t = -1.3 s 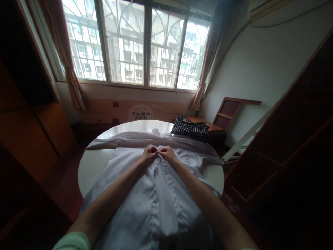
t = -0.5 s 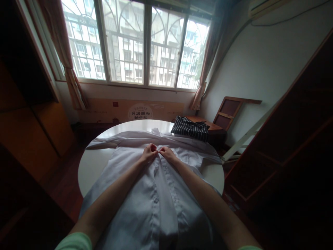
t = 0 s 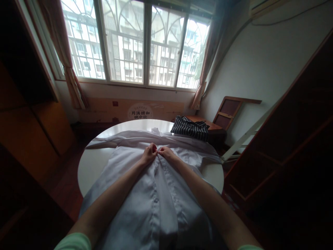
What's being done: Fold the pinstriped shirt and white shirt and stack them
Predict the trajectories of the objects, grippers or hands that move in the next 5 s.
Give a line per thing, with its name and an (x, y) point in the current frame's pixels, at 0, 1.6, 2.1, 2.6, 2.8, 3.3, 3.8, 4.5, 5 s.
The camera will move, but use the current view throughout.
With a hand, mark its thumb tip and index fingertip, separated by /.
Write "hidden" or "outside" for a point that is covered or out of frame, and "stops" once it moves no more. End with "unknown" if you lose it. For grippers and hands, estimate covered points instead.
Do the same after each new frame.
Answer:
left hand: (157, 152)/(156, 151) (160, 161)/(159, 162) (151, 172)/(156, 173) (157, 166)/(160, 161) (157, 162)/(159, 159) (158, 163)/(157, 164) (159, 161)/(157, 162) (157, 162)/(157, 160) (159, 162)/(161, 161)
right hand: (158, 153)/(159, 155) (162, 159)/(163, 160) (164, 159)/(163, 160) (163, 164)/(165, 162) (165, 161)/(165, 159) (158, 159)/(160, 160) (159, 159)/(160, 161) (158, 161)/(159, 162) (158, 160)/(160, 164)

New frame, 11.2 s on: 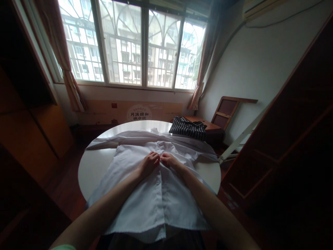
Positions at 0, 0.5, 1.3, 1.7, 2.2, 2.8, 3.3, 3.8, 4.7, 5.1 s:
left hand: (157, 161)/(159, 163) (156, 162)/(158, 163) (158, 180)/(160, 166) (159, 187)/(158, 179) (159, 190)/(158, 187) (158, 188)/(156, 186) (158, 187)/(156, 187) (159, 187)/(156, 186) (158, 187)/(156, 187) (158, 188)/(162, 188)
right hand: (159, 159)/(161, 161) (159, 161)/(160, 163) (162, 188)/(164, 189) (176, 183)/(172, 178) (161, 183)/(165, 183) (160, 186)/(161, 186) (161, 183)/(159, 187) (162, 183)/(160, 187) (162, 187)/(159, 189) (159, 187)/(161, 191)

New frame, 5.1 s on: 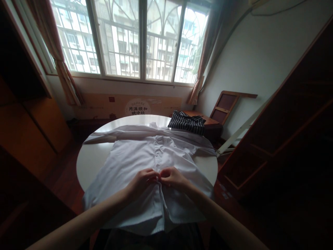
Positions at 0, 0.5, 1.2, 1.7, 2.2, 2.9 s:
left hand: (157, 181)/(160, 180) (157, 180)/(159, 182) (157, 178)/(158, 182) (156, 178)/(157, 182) (156, 179)/(159, 180) (148, 175)/(152, 174)

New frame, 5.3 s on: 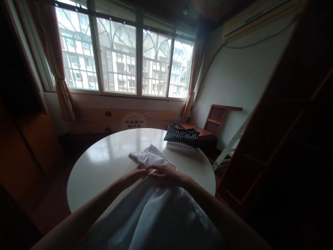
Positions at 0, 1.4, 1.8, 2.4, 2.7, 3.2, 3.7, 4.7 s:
white button-up shirt: (156, 205) (152, 189) (151, 191) (151, 192) (151, 193) (153, 191) (152, 190) (154, 194)
left hand: (147, 171)/(153, 168) (108, 145)/(105, 139) (114, 163)/(111, 158) (103, 187)/(107, 185) (103, 181)/(93, 188) (113, 169)/(111, 165) unknown
right hand: (151, 176)/(150, 176) (207, 165)/(204, 156) (201, 197)/(198, 192) (212, 177)/(216, 182) (189, 180)/(195, 184) (197, 165)/(196, 169) (200, 166)/(202, 168) (173, 149)/(174, 153)

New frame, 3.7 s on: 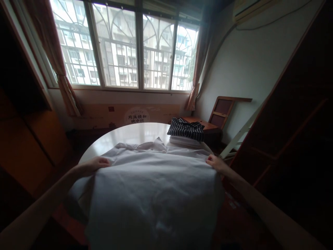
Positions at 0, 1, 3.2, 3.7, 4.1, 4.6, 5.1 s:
white button-up shirt: (156, 183) (158, 187) (163, 201) (160, 197) (157, 194) (155, 184) (154, 179)
right hand: (205, 160)/(208, 162) (177, 143)/(178, 147) (235, 143)/(233, 149) unknown

